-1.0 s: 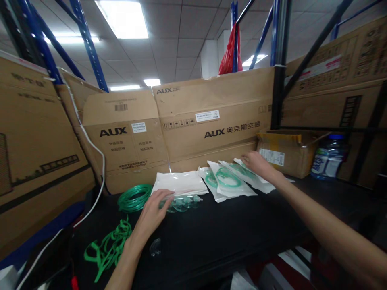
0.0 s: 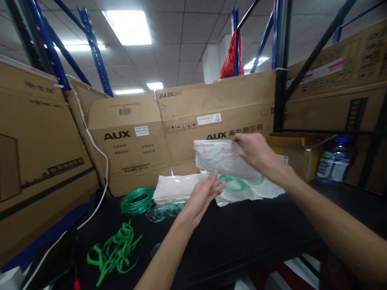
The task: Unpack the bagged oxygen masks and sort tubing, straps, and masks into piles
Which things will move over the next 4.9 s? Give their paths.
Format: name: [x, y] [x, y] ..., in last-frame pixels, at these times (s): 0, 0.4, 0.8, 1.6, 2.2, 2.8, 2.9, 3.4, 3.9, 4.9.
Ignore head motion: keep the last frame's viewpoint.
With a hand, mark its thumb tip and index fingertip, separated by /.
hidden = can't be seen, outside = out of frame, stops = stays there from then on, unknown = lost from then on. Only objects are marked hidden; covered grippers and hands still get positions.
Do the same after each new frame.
white and clear packaging pouch: [226, 163] [180, 163] [181, 167] [190, 171] [183, 184] [184, 182] [184, 183] [184, 184] stops
coiled green oxygen tubing: hidden [182, 163] [182, 166] [194, 169] [244, 158] [240, 155] [240, 157] [237, 158] [223, 158] [212, 236]
clear green oxygen mask: hidden [177, 167] [176, 171] [181, 168] [237, 154] [231, 155] [231, 156] [225, 159] [198, 162] [187, 253]
green elastic strap: hidden [182, 167] [182, 172] [188, 174] [238, 157] [232, 158] [232, 159] [225, 162] [198, 166] [208, 247]
left hand: [216, 172]/[220, 176] [178, 165]/[180, 165] [175, 165]/[177, 165] [166, 170]/[169, 170] [163, 182]/[160, 190] [180, 188]/[178, 184] [182, 190]/[179, 186] [192, 184]/[188, 181] [193, 157]/[199, 165] [191, 218]/[188, 207]

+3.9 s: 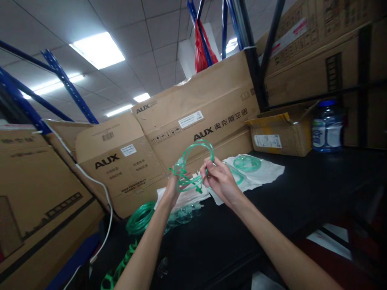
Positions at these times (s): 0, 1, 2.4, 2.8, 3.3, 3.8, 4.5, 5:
coiled green oxygen tubing: [196, 164] [208, 243] [212, 246] [211, 247] [212, 245] [213, 243] [221, 241] [233, 216]
clear green oxygen mask: [180, 171] [184, 266] [188, 257] [188, 252] [178, 256] [173, 267] [178, 267] [178, 265]
green elastic strap: [181, 174] [203, 255] [201, 261] [202, 261] [191, 259] [187, 249] [192, 247] [191, 246]
small metal nose clip: hidden [184, 280] [182, 274] [178, 276] [174, 277] [170, 278] hidden hidden
left hand: [178, 165]/[188, 170] [185, 229]/[184, 216] [191, 235]/[199, 252] [192, 245]/[197, 254] [180, 253]/[182, 251] [174, 238]/[181, 241] [184, 235]/[188, 239] [182, 232]/[186, 236]
right hand: [206, 161]/[205, 167] [215, 219]/[221, 226] [197, 233]/[199, 245] [199, 234]/[199, 247] [203, 231]/[201, 245] [200, 232]/[192, 230] [232, 216]/[228, 210] [223, 185]/[220, 185]

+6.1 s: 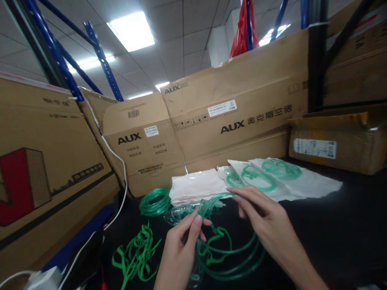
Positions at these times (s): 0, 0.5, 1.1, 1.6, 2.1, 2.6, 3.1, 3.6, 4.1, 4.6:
coiled green oxygen tubing: [230, 238] [234, 241] [225, 237] [213, 208] [238, 234] [212, 224] [229, 219] [247, 239] [227, 217] [232, 198]
left hand: [202, 215]/[211, 225] [212, 217]/[216, 237] [205, 213]/[208, 235] [186, 209]/[196, 216] [209, 223]/[220, 238] [199, 214]/[196, 230] [207, 212]/[209, 210] [230, 204]/[235, 195] [211, 190]/[216, 186] [219, 179]/[221, 177]
right hand: [236, 196]/[226, 191] [236, 204]/[223, 193] [227, 214]/[217, 197] [215, 234]/[194, 229] [239, 261]/[215, 263] [227, 221]/[232, 186] [231, 204]/[243, 218] [233, 200]/[234, 200] [247, 197]/[258, 205] [246, 177]/[240, 175]

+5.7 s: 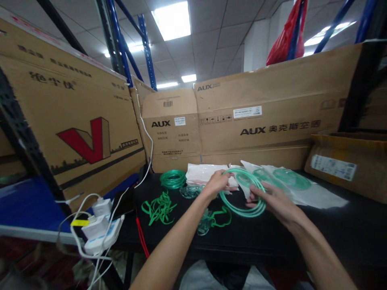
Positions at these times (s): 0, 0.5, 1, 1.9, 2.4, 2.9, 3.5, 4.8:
coiled green oxygen tubing: [242, 193] [179, 172] [173, 176] stops
clear green oxygen mask: [205, 222] [205, 222] [205, 222] [222, 206] [230, 213] [232, 209] [233, 207] [242, 204]
green elastic strap: [221, 217] [221, 217] [221, 217] [227, 222] [229, 241] [228, 232] [223, 220] [232, 220]
left hand: [233, 173]/[233, 175] [175, 158]/[175, 159] unknown
right hand: [244, 186]/[250, 191] [189, 162]/[189, 164] [181, 161]/[181, 161] [223, 204]/[225, 203] [230, 215]/[228, 199] [229, 213]/[232, 202] [234, 211]/[232, 200] [239, 207]/[238, 198]

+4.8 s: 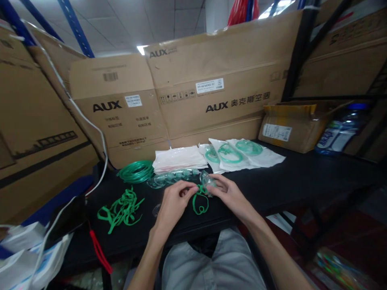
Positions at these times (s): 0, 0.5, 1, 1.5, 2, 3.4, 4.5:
clear green oxygen mask: [207, 183] [198, 187] [210, 183] [205, 195] [216, 180] [201, 193] [203, 193]
green elastic strap: [200, 200] [200, 204] [199, 211] [198, 208] [180, 195] [127, 204] [127, 204]
small metal nose clip: hidden [194, 182] [207, 178] [204, 193] hidden [195, 192] [198, 191]
right hand: [204, 188]/[204, 178] [201, 195]/[202, 178] [208, 183]/[207, 174] [200, 199]/[197, 187] [209, 182]/[213, 175] [201, 191]/[197, 182] [198, 187]/[195, 183]

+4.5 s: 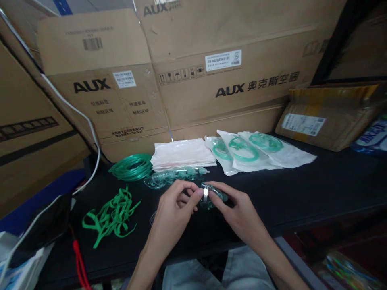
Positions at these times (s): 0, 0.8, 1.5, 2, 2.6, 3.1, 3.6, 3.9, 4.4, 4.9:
clear green oxygen mask: [212, 197] [214, 197] [217, 207] [213, 205] [211, 204] [210, 205] [222, 175] [204, 168] [197, 174] [199, 173]
small metal nose clip: [206, 194] [207, 189] [207, 202] [199, 202] [178, 194] [161, 214] hidden hidden hidden hidden
left hand: [203, 191]/[200, 193] [209, 191]/[208, 197] [210, 208]/[216, 196] [200, 208]/[206, 194] [180, 200]/[184, 188] [163, 221]/[168, 212] [184, 186]/[188, 179] [190, 172]/[193, 167] [189, 171]/[192, 167] [194, 167]/[197, 162]
right hand: [208, 193]/[204, 187] [212, 194]/[204, 186] [211, 197]/[203, 196] [209, 209]/[206, 195] [209, 203]/[206, 196] [208, 204]/[205, 196] [218, 181]/[216, 168] [204, 171]/[197, 161] [203, 178]/[192, 163] [229, 144]/[231, 139]

